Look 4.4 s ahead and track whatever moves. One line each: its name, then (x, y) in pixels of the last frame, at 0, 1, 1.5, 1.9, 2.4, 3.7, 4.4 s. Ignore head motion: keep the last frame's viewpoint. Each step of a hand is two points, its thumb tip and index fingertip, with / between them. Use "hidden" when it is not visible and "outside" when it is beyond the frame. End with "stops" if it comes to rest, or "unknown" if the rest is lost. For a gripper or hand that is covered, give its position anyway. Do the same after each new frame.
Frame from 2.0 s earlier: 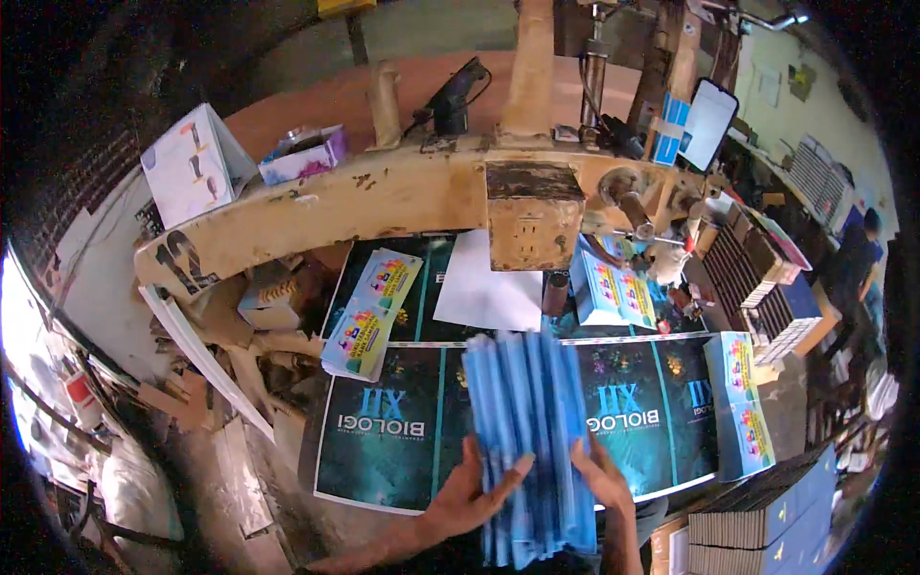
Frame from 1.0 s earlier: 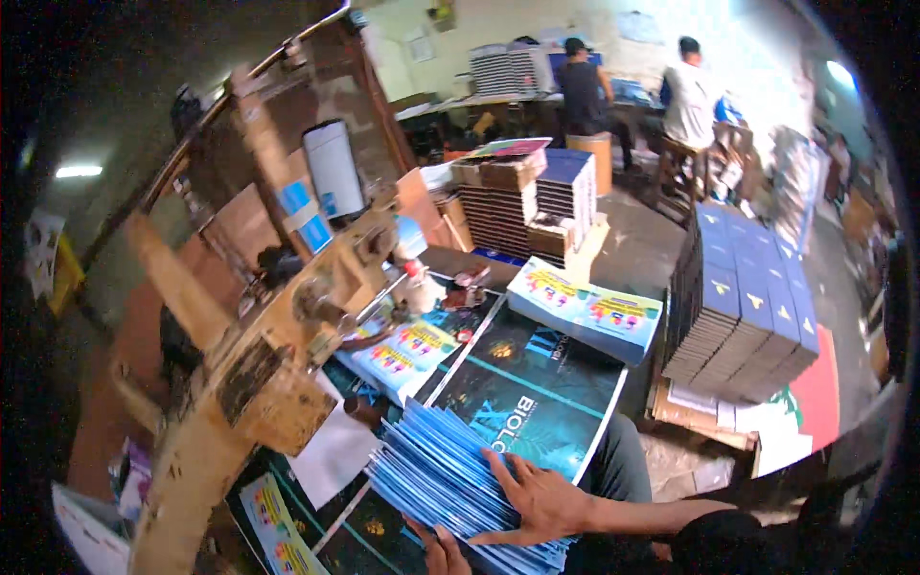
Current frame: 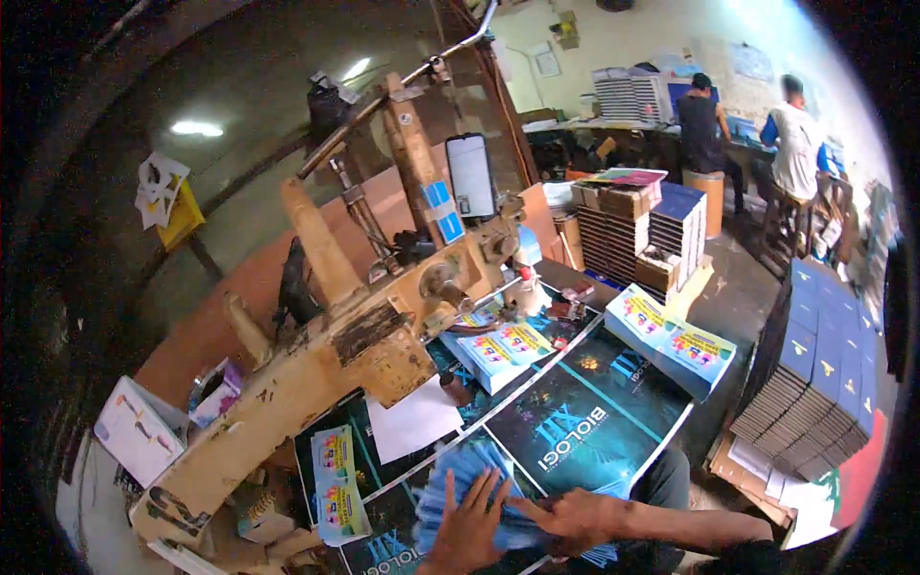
stack of light blue booklets: (489, 506) (526, 528) (512, 558) outside outside outside (501, 505)
left hand: (520, 547)/(503, 479) (479, 557)/(465, 521) outside/(382, 519) outside/(385, 516) outside/(373, 518) outside/(376, 540) (455, 562)/(436, 496)
right hand: (553, 551)/(517, 492) (599, 523)/(579, 487) (680, 555)/(654, 461) outside/(684, 498) outside/(690, 522) outside/(688, 537) (568, 510)/(527, 450)

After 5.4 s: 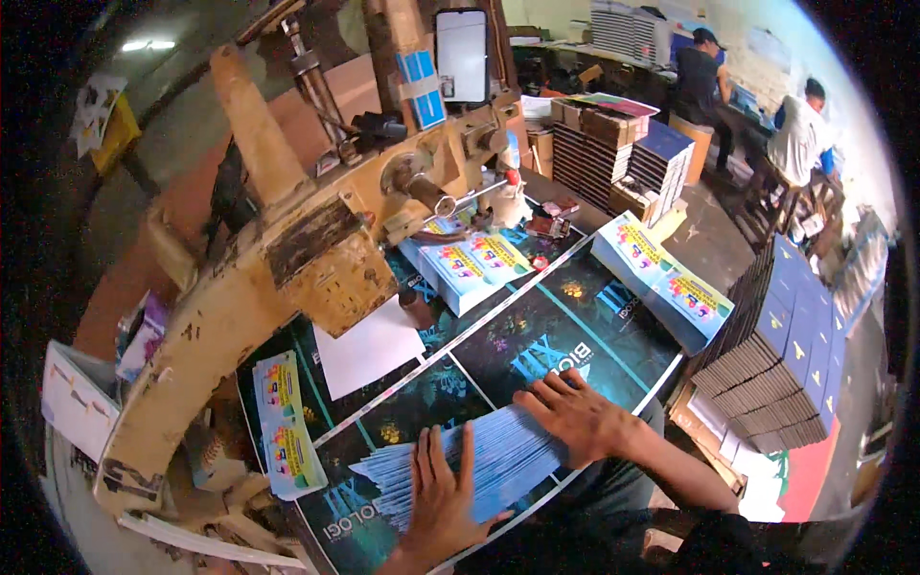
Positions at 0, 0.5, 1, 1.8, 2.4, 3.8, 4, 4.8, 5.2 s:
stack of light blue booklets: (482, 460) (487, 456) (482, 444) (488, 445) (475, 435) (479, 443) (475, 456) (477, 455) (468, 453)
left hand: (512, 510)/(459, 430) (484, 486)/(459, 422) (492, 466)/(462, 421) (501, 457)/(462, 436) (489, 450)/(446, 428) (413, 471)/(377, 464) (417, 489)/(378, 470) (421, 513)/(363, 444) (391, 503)/(362, 460)
right hand: (572, 455)/(521, 396) (514, 499)/(493, 416) (495, 468)/(491, 414) (525, 463)/(529, 405) (526, 435)/(524, 404) (556, 439)/(547, 404) (572, 445)/(558, 409) (555, 478)/(575, 397) (541, 463)/(566, 397)

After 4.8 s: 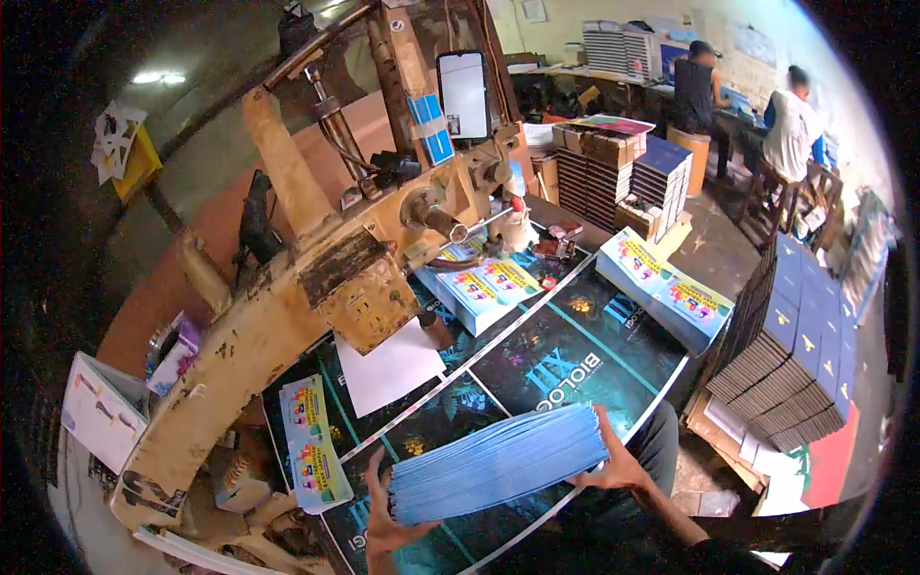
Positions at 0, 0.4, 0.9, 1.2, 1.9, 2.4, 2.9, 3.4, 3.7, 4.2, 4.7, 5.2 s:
stack of light blue booklets: (497, 461) (489, 461) (493, 477) (513, 484) (511, 479) (513, 473) (526, 473) (525, 481) (514, 479) (499, 486) (501, 493) (506, 484)
left hand: (445, 519)/(389, 454) (416, 511)/(388, 473) (377, 528)/(394, 512) (425, 533)/(389, 511) (430, 534)/(394, 488) (511, 505)/(477, 447) (504, 502)/(492, 458) (504, 500)/(491, 468) (509, 498)/(488, 466) (475, 525)/(452, 479) (463, 524)/(462, 490) (456, 522)/(407, 468)
right hand: (572, 481)/(587, 403) (559, 467)/(580, 404) (570, 485)/(577, 411) (594, 462)/(581, 409) (560, 491)/(505, 434) (567, 479)/(513, 429) (575, 473)/(543, 437) (574, 478)/(544, 444) (531, 509)/(498, 458) (517, 505)/(491, 468) (515, 506)/(492, 481) (487, 524)/(462, 477)

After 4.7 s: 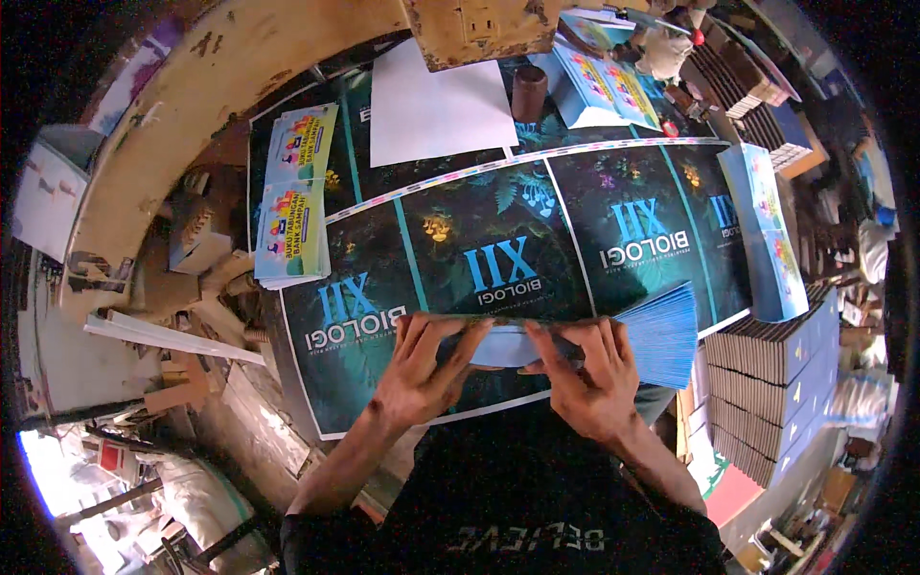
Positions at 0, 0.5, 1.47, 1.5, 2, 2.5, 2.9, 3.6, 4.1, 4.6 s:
stack of light blue booklets: (532, 345) (554, 342) (526, 338) (523, 337) (544, 331) (554, 335) (570, 333) (518, 325) (508, 310) (523, 302)
left hand: (460, 361)/(487, 321) (462, 364)/(430, 266) (433, 356)/(428, 317) (437, 355)/(429, 313) (448, 354)/(426, 316) (415, 343)/(392, 313) (405, 334)/(384, 300) (378, 302)/(356, 271) (371, 312)/(375, 287) (418, 318)/(388, 286)
right hand: (538, 368)/(535, 328) (498, 380)/(500, 305) (495, 361)/(488, 321) (496, 360)/(489, 320) (547, 371)/(566, 287) (542, 354)/(560, 303) (621, 381)/(647, 306) (644, 376)/(642, 323) (591, 365)/(629, 318) (603, 362)/(631, 293)

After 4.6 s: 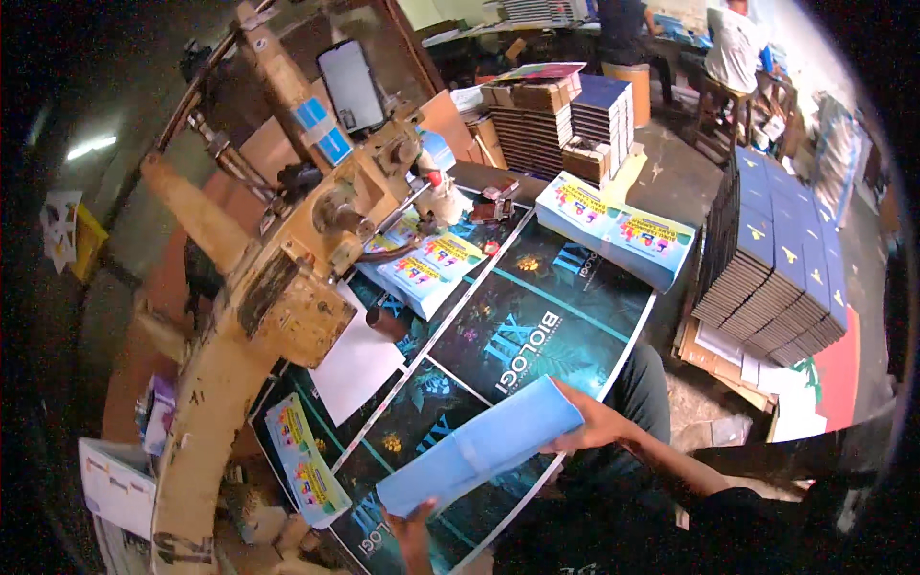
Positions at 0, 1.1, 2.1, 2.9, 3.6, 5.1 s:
stack of light blue booklets: (479, 448) (492, 454) (498, 466) (492, 464) (491, 466) (485, 466)
dark brown metal cylinder: (387, 323) (387, 323) (387, 323) (387, 323) (387, 323) (446, 436)
left hand: (429, 499)/(399, 489) (424, 509)/(416, 491) (439, 503)/(421, 492) (467, 498)/(443, 485) (465, 459)/(420, 445) (475, 442)/(472, 438)
right hand: (546, 449)/(534, 389) (575, 460)/(544, 374) (544, 447)/(513, 419) (561, 437)/(536, 407) (533, 452)/(525, 419) (424, 418)/(452, 435)

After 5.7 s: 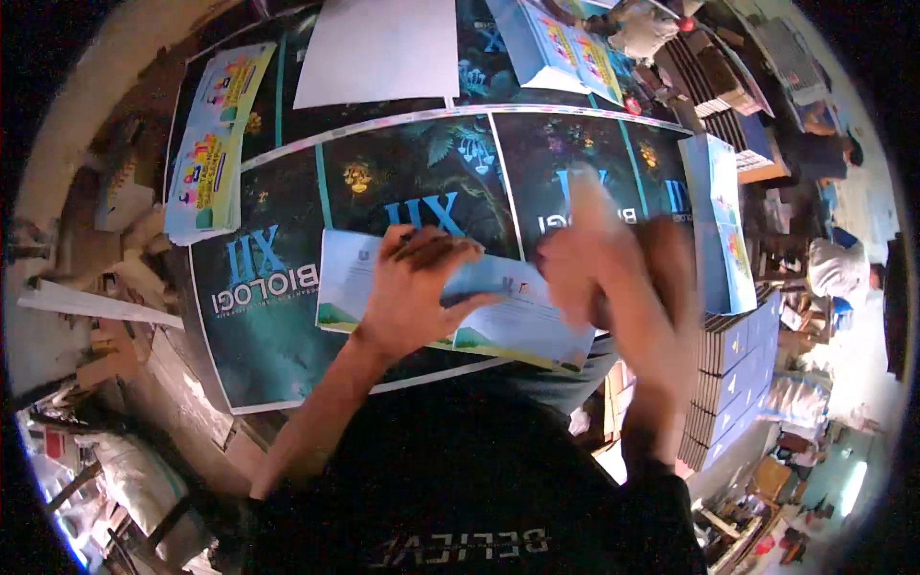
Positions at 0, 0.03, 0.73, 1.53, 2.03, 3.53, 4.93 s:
dark brown metal cylinder: (553, 259) (572, 261) (621, 278) (717, 297) (619, 304) hidden hidden
left hand: (491, 297)/(473, 258) (494, 295)/(476, 256) (557, 314)/(528, 230) (566, 312)/(560, 239) (571, 311)/(563, 249) (532, 324)/(541, 255) (506, 299)/(509, 250)
right hand: (509, 199)/(490, 213) (513, 208)/(496, 218) (626, 221)/(598, 266) (694, 249)/(662, 285) (627, 231)/(605, 309) (408, 199)/(410, 190) (306, 185)/(318, 176)

